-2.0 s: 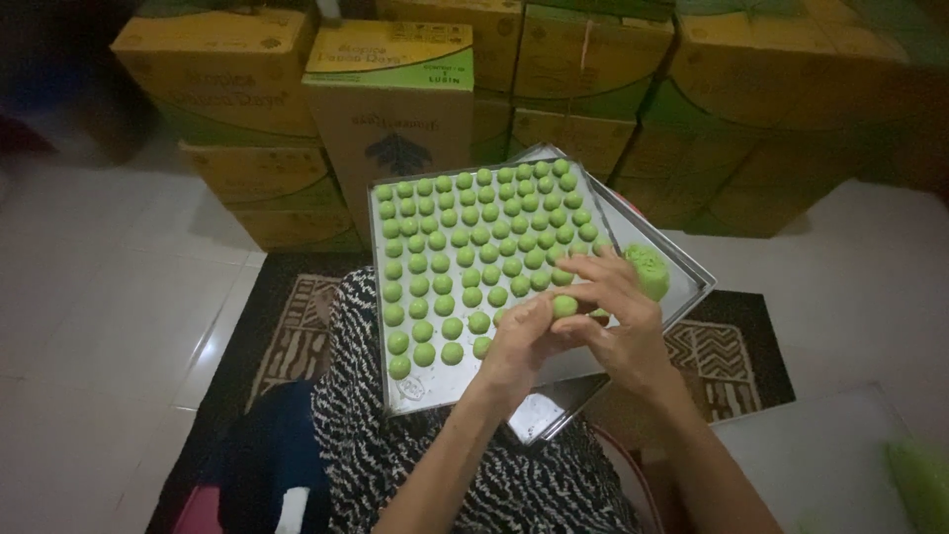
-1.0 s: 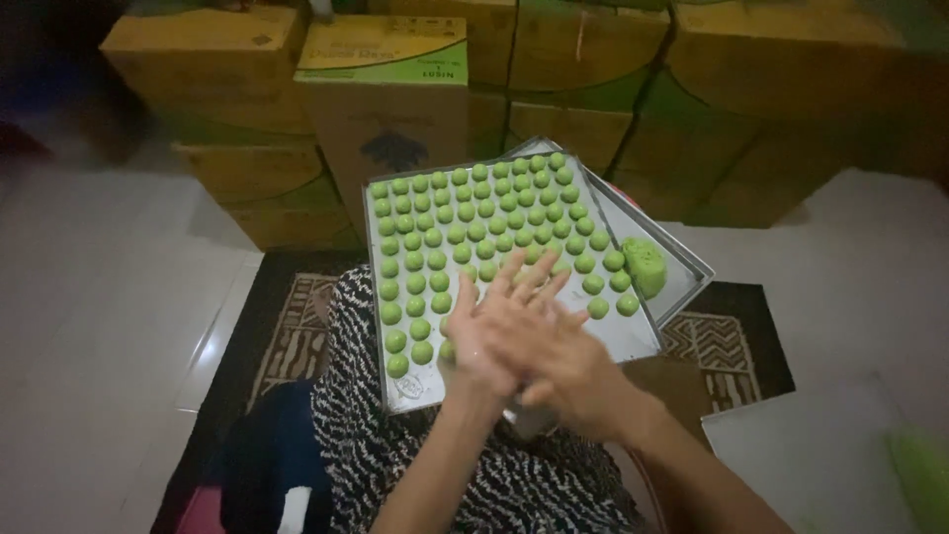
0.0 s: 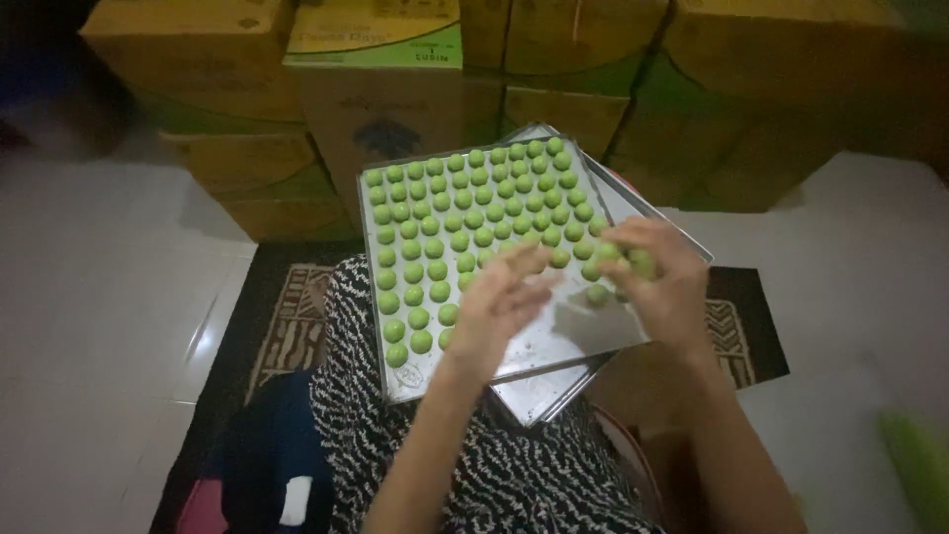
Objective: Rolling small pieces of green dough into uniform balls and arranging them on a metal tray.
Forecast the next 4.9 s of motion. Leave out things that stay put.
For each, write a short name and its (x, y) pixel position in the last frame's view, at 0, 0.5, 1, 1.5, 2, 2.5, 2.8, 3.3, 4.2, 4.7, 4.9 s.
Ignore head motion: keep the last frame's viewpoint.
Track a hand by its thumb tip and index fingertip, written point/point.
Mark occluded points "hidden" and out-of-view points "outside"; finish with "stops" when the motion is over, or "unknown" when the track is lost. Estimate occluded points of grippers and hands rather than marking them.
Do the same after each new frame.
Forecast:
green dough ball: (607, 257) (548, 282) stops
green dough ball: hidden hidden hidden hidden hidden hidden hidden (668, 216) (562, 272) (548, 275) (559, 278)
large lump of green dough: (644, 263) (644, 263) (644, 263) (644, 246) (649, 227) (653, 216) (649, 226) (649, 222) (635, 239) stops
left hand: (504, 258)/(532, 239) (408, 261)/(433, 237) (412, 263)/(435, 241) (422, 260)/(445, 239) (442, 250)/(466, 235) (447, 230)/(472, 218) (464, 221)/(482, 211) (500, 234)/(521, 227) (555, 270)/(566, 254) (554, 275)/(558, 259) (549, 274)/(556, 255)
right hand: (591, 271)/(606, 239) (538, 296)/(542, 276) (568, 286)/(551, 282) (645, 252)/(645, 217) (639, 247)/(639, 215) (644, 240)/(647, 243) (655, 236)/(644, 226) (673, 224)/(671, 211) (565, 289)/(560, 261) (558, 284)/(551, 277) (588, 269)/(587, 255)

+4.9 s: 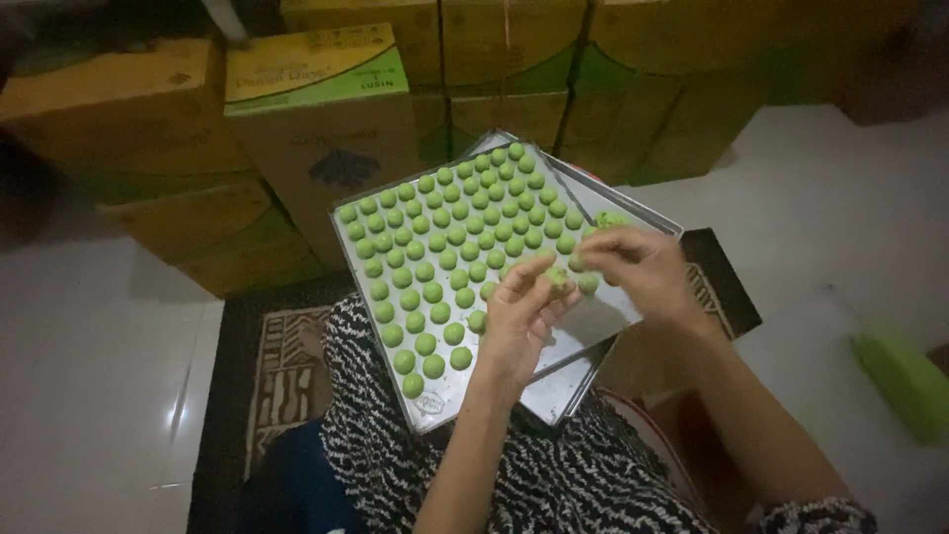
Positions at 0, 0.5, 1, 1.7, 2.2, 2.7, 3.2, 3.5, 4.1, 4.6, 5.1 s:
large lump of green dough: (614, 225) (615, 232) (620, 233) (619, 235) (625, 238) stops
left hand: (548, 276)/(550, 256) (549, 271)/(553, 248) (535, 269)/(552, 258) (534, 272)/(548, 256) (548, 285)/(557, 266) (460, 278)/(507, 239) (482, 276)/(536, 239) (461, 276)/(513, 232) (419, 283)/(472, 234) (441, 283)/(506, 243) (427, 274)/(490, 231)
right hand: (583, 264)/(579, 250) (615, 222)/(624, 223) (547, 289)/(540, 273) (620, 220)/(621, 216) (627, 225)/(632, 198) (560, 380)/(500, 339) (536, 394)/(476, 339) (544, 395)/(472, 347) (529, 391)/(489, 343) (499, 397)/(467, 338) (523, 413)/(479, 354)

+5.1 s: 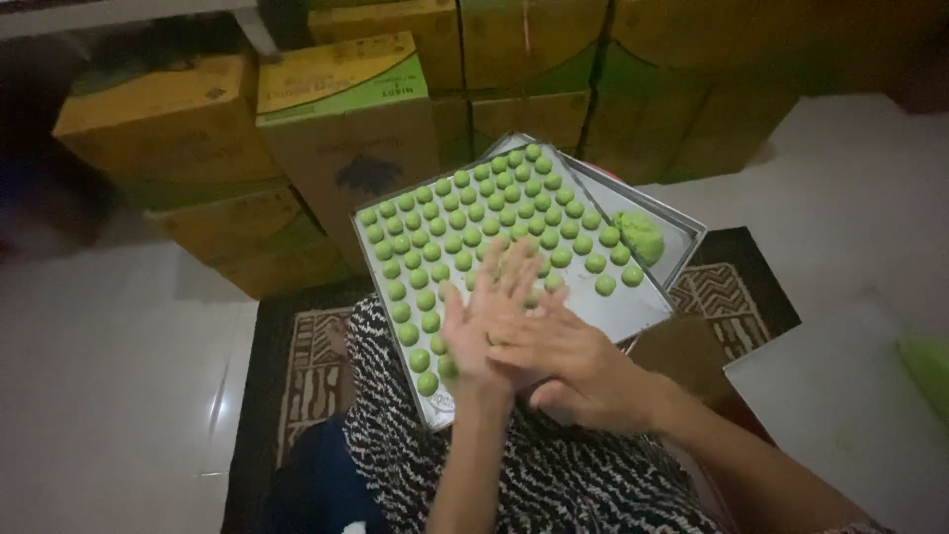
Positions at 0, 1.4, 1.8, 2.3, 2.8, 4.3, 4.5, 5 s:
green dough ball: hidden (557, 300) (556, 307) (548, 312) (540, 316) (571, 273) stops
left hand: (437, 276)/(499, 234) (530, 293)/(568, 298) (511, 293)/(568, 272) (441, 291)/(494, 251) (487, 284)/(544, 255) (424, 292)/(444, 268) stops
right hand: (528, 413)/(486, 355) (540, 323)/(544, 284) (545, 331)/(547, 290) (533, 396)/(501, 333) (535, 338)/(526, 302) (572, 284)/(568, 250) (585, 279)/(572, 258) (625, 247)/(614, 223)

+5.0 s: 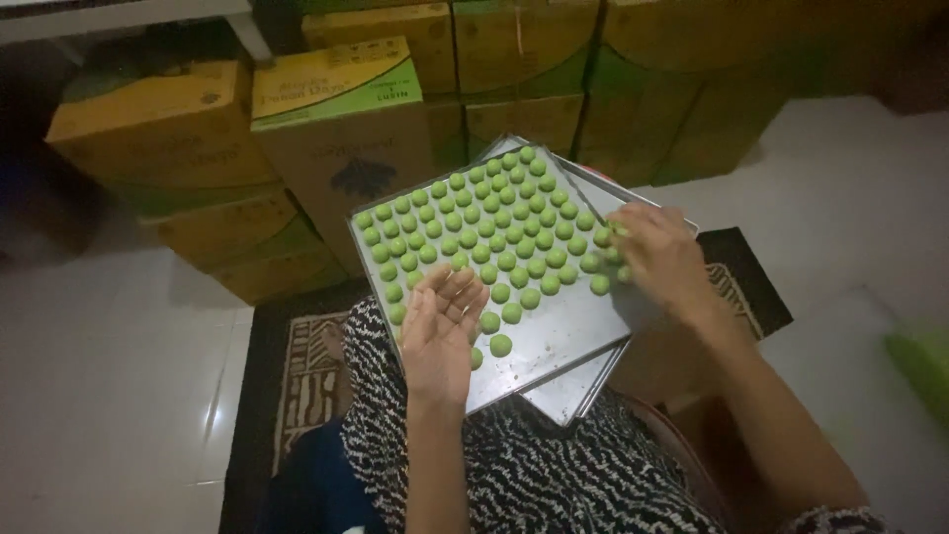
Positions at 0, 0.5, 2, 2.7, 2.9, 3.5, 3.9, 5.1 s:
green dough ball: hidden hidden (662, 208) (558, 280) (544, 296) (544, 292) (543, 306) (554, 309)
large lump of green dough: (620, 234) (629, 231) (637, 231) stops
left hand: (423, 292)/(442, 269) (425, 292)/(444, 269) (436, 289)/(455, 267) (523, 289)/(549, 263) (530, 294)/(543, 268) (542, 298)/(537, 269) (531, 297)/(536, 297) (550, 302)/(557, 306)
right hand: (619, 243)/(608, 219) (640, 226)/(620, 210) (667, 217)/(669, 201) (568, 284)/(564, 263) (548, 303)/(546, 287) (544, 298)/(547, 280) (543, 317)/(536, 291) (546, 324)/(545, 307)

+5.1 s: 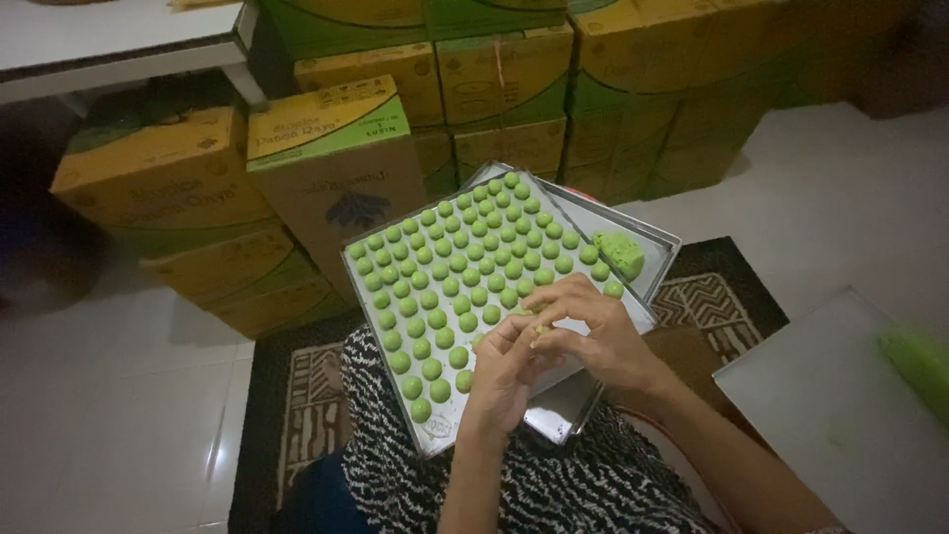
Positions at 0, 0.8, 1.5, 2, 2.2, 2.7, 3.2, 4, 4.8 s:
left hand: (536, 323)/(544, 326) (541, 324)/(547, 322) (520, 315)/(529, 311) (533, 322)/(541, 327) (538, 322)/(541, 313) (531, 322)/(534, 303) (513, 316)/(528, 300) (421, 298)/(472, 249) (421, 295)/(471, 243)
right hand: (531, 344)/(530, 329) (543, 323)/(538, 317) (569, 288)/(567, 261) (531, 328)/(529, 316) (540, 317)/(538, 307) (617, 235)/(626, 216) (602, 252)/(607, 224) (513, 375)/(475, 338) (529, 387)/(481, 361)

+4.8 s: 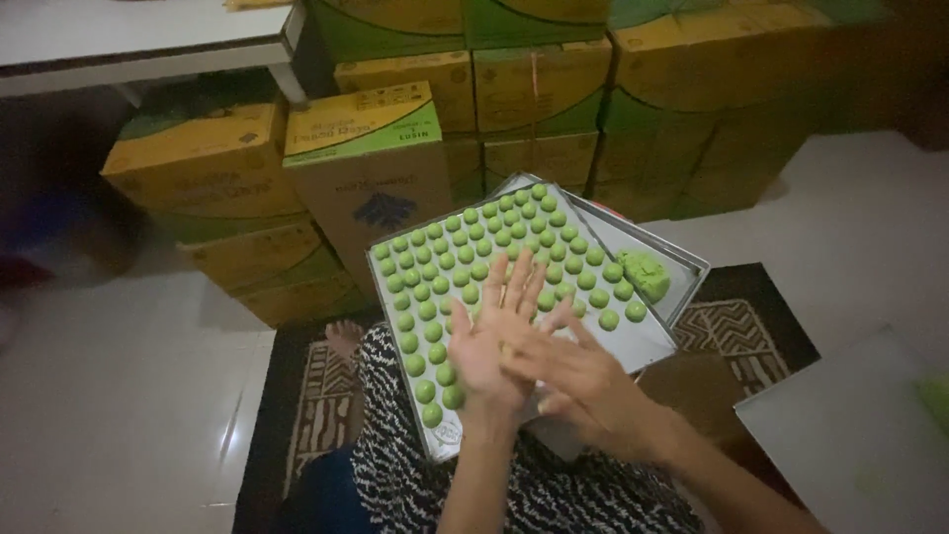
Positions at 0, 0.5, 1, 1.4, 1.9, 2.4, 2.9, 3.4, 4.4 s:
green dough ball: hidden hidden (511, 359) (510, 361) (509, 364) (509, 366) (546, 330) (556, 324) hidden
left hand: (447, 299)/(501, 251) (482, 305)/(542, 266) (437, 311)/(492, 264) (441, 302)/(496, 259) (451, 308)/(514, 264) (447, 307)/(504, 264) (512, 310)/(550, 286) (538, 313)/(561, 314) (471, 311)/(518, 270)
right hand: (552, 399)/(503, 369) (530, 415)/(491, 364) (554, 395)/(512, 367) (552, 411)/(504, 383) (522, 402)/(502, 349) (551, 416)/(506, 372) (540, 348)/(533, 314) (541, 346)/(542, 306) (521, 420)/(494, 368)

